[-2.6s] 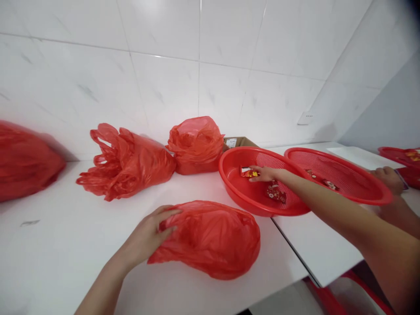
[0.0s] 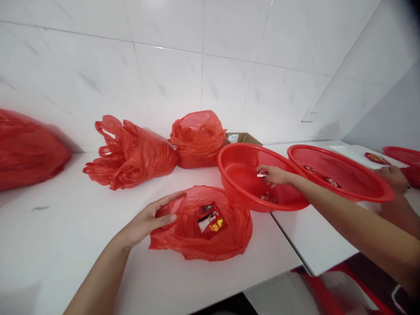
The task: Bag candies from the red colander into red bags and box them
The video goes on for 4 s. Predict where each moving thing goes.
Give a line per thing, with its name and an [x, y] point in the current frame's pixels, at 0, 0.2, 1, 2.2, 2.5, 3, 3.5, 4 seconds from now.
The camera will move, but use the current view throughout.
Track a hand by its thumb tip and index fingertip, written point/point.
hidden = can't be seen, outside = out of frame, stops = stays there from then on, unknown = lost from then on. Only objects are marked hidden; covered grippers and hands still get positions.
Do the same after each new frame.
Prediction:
red plastic bag: [203, 224] [204, 224] [202, 228] [199, 223] [199, 223] [195, 232] [190, 236] [192, 283]
red plastic colander: [262, 178] [262, 178] [262, 178] [264, 180] [273, 180] stops
red and white candy packet: [266, 197] [261, 194] [197, 199] [195, 214] [195, 214] [195, 214] hidden hidden
dark red patterned candy packet: [272, 199] [249, 206] [185, 226] [180, 227] [180, 227] [180, 227] hidden hidden
left hand: [178, 213]/[186, 192] [179, 215]/[187, 193] [176, 210]/[180, 187] [168, 200]/[170, 180] [160, 197]/[168, 190] [152, 218]/[150, 228] [123, 226]/[122, 182] [154, 242]/[168, 226]
right hand: [264, 185]/[257, 178] [268, 202]/[259, 195] [190, 219]/[185, 205] [241, 169]/[236, 166] [245, 231]/[236, 223] [233, 225]/[236, 219] [237, 205]/[243, 206] [250, 171]/[240, 150]

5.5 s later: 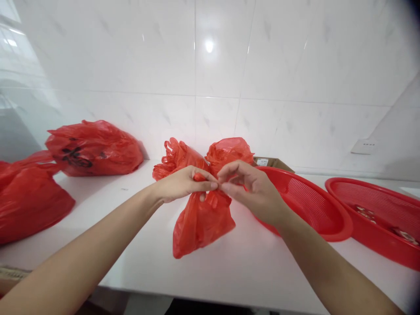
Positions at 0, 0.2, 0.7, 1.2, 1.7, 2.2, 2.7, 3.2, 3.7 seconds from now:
red plastic bag: [202, 220] [207, 218] [202, 234] [203, 219] [202, 233] [206, 218] [200, 213] [200, 219] [205, 222]
left hand: [219, 186]/[220, 194] [207, 194]/[216, 198] [201, 195]/[210, 187] [180, 204]/[184, 216] [199, 202]/[197, 206] [190, 202]/[188, 208] [179, 203]/[177, 208] [171, 212]/[167, 219] [204, 209]/[203, 210]
right hand: [224, 180]/[219, 175] [219, 175]/[211, 173] [226, 187]/[228, 197] [242, 182]/[244, 194] [213, 204]/[211, 205] [228, 204]/[227, 204] [234, 204]/[231, 200] [231, 202]/[229, 201] [233, 199]/[231, 195]

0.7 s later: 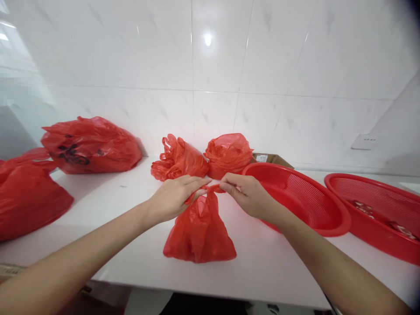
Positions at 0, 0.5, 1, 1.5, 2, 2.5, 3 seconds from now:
red plastic bag: [199, 231] [201, 216] [201, 229] [205, 214] [199, 210] [199, 216] [204, 219]
left hand: [199, 191]/[208, 184] [177, 201]/[182, 212] [198, 199]/[196, 203] [189, 199]/[187, 204] [178, 200]/[176, 205] [170, 209]/[166, 216] [203, 206]/[202, 206]
right hand: [224, 183]/[227, 193] [241, 179]/[243, 191] [212, 201]/[210, 202] [227, 200]/[227, 200] [233, 200]/[230, 197] [230, 198]/[228, 197] [232, 196]/[230, 192]

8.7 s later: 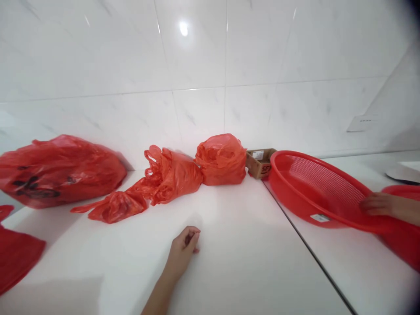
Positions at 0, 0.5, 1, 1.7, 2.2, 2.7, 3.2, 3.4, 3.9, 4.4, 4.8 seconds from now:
red plastic bag: hidden hidden hidden hidden hidden [206, 140] [191, 201] [192, 205] [169, 222] [175, 228] [186, 240]
red plastic colander: [402, 227] [402, 227] outside [324, 211] stops
crumpled red plastic bag: hidden hidden hidden hidden hidden [212, 139] [211, 175] [213, 191] [222, 125] [224, 157] [226, 155]
left hand: [199, 232]/[200, 234] [200, 235]/[200, 236] [204, 239]/[204, 242] [203, 238]/[204, 239] [199, 237]/[203, 238] [204, 217]/[203, 209] [173, 207]/[184, 208] [174, 213]/[182, 206] [169, 227]/[173, 227] [175, 235]/[178, 233] [185, 240]/[188, 233]

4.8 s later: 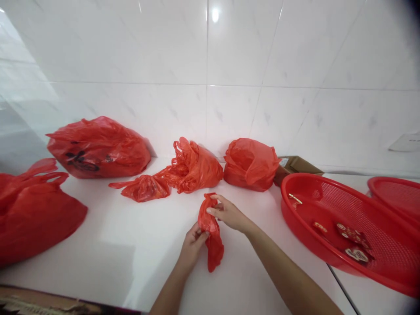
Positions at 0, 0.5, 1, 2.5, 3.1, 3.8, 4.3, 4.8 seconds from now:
red plastic bag: [211, 230] [234, 209] [230, 231] [255, 242] [233, 240] [228, 239] [247, 245] [246, 247]
red and gold candy packet: [295, 200] [295, 200] [295, 200] [295, 200] [295, 200] [295, 200] [295, 200] [268, 215]
left hand: [210, 229]/[212, 224] [195, 221]/[198, 219] [228, 236]/[226, 226] [240, 243]/[224, 249] [198, 257]/[191, 254] [187, 210]/[200, 209] [210, 215]/[222, 207] [214, 253]/[209, 239]
right hand: [209, 207]/[209, 199] [262, 193]/[268, 185] [242, 210]/[243, 190] [300, 198]/[299, 185] [269, 258]/[249, 236] [265, 273]/[247, 269] [282, 190]/[278, 189] unknown

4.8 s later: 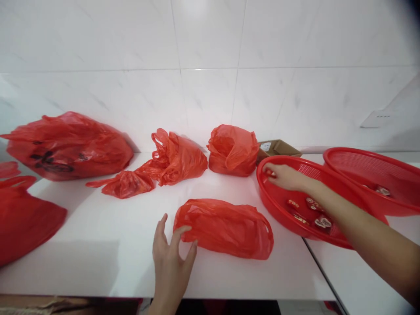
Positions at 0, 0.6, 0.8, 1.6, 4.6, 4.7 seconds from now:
red plastic bag: [223, 228] [222, 222] [221, 230] [234, 230] [225, 231] [224, 231]
red and gold candy packet: [244, 200] [217, 217] [216, 224] stops
red candy packet with gold lettering: [293, 204] [293, 204] [293, 204] [294, 202] [234, 224] [234, 224]
left hand: [193, 237]/[188, 225] [184, 247]/[190, 218] [185, 249]/[189, 218] [199, 239]/[192, 215] [186, 237]/[181, 219] [186, 237]/[181, 221]

